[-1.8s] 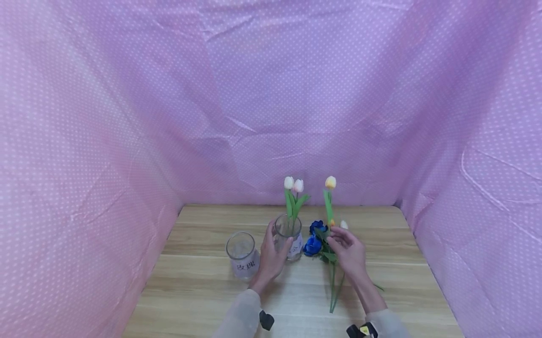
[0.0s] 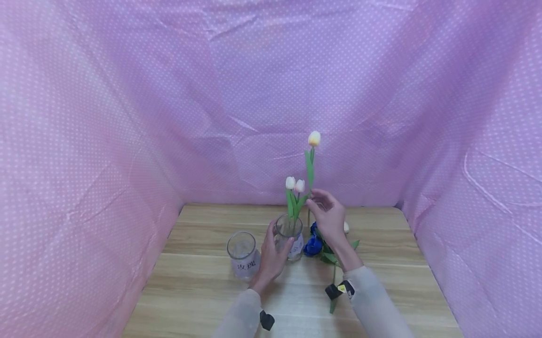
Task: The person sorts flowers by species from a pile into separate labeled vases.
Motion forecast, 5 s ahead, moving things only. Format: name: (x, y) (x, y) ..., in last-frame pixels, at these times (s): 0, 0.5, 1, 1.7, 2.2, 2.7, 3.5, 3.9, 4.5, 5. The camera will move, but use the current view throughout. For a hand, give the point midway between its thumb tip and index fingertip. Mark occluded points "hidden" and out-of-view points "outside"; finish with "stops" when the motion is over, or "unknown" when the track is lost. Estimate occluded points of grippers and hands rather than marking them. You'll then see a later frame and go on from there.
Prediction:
pale yellow tulip: (311, 181) (307, 176) (306, 174) (302, 182) (299, 196) (300, 202) (297, 217) stops
right hand: (308, 198) (304, 192) (302, 189) (298, 198) (297, 212) (298, 219) (298, 227) (299, 229) (304, 233) (312, 243)

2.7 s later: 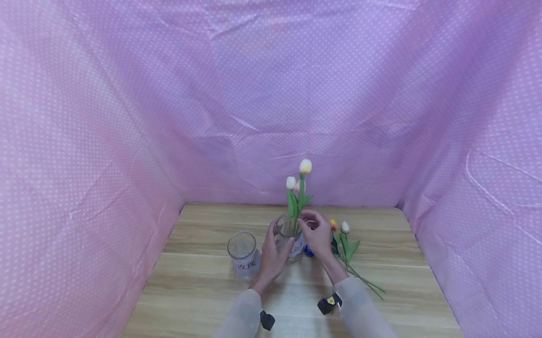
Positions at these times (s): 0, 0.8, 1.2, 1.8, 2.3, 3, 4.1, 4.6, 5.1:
pale yellow tulip: (301, 202) (297, 217) stops
right hand: (298, 219) (298, 227) (299, 228) (304, 233) (312, 243) (325, 256) (346, 266) stops

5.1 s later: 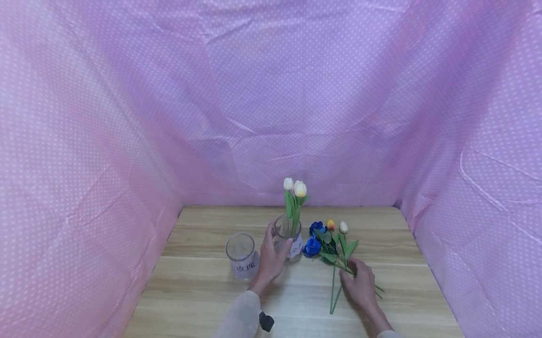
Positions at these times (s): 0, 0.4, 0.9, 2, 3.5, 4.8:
white tulip: (346, 255) (346, 255) (347, 256) (347, 257) (344, 246) (334, 217)
right hand: (346, 267) (346, 267) (347, 267) (350, 265) (346, 257) (334, 232)

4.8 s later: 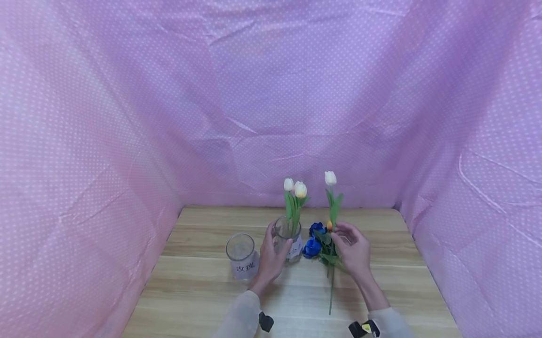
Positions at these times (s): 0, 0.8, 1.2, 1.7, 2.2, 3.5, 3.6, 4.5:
white tulip: (334, 217) (321, 201) (314, 194) (311, 185) (309, 178) (302, 190) (302, 191) (300, 206)
right hand: (333, 233) (320, 216) (314, 208) (311, 198) (308, 191) (302, 201) (302, 202) (298, 217)

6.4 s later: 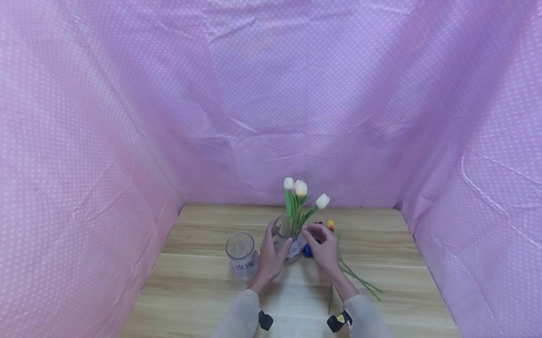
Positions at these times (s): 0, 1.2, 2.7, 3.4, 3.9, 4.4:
bright blue rose: (308, 252) (308, 252) (308, 252) (334, 266) (334, 265) (335, 257)
right hand: (304, 231) (339, 248) (343, 271) (343, 275) (343, 274) (344, 269)

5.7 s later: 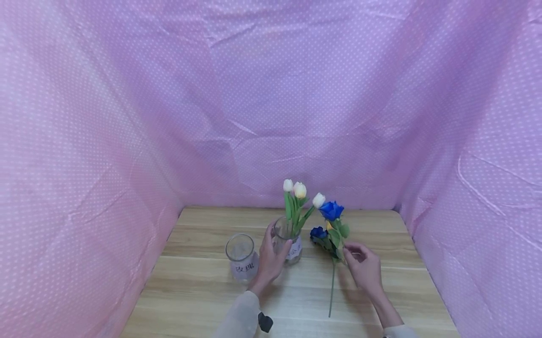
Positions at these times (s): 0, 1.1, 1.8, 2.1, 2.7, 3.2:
bright blue rose: (340, 238) (341, 223) (326, 213) (322, 210) (304, 207) (287, 202)
left hand: (281, 231) (276, 225) (258, 221) (247, 223) (231, 232) (231, 246)
right hand: (344, 250) (342, 235) (326, 225) (322, 223) (304, 219) (286, 215)

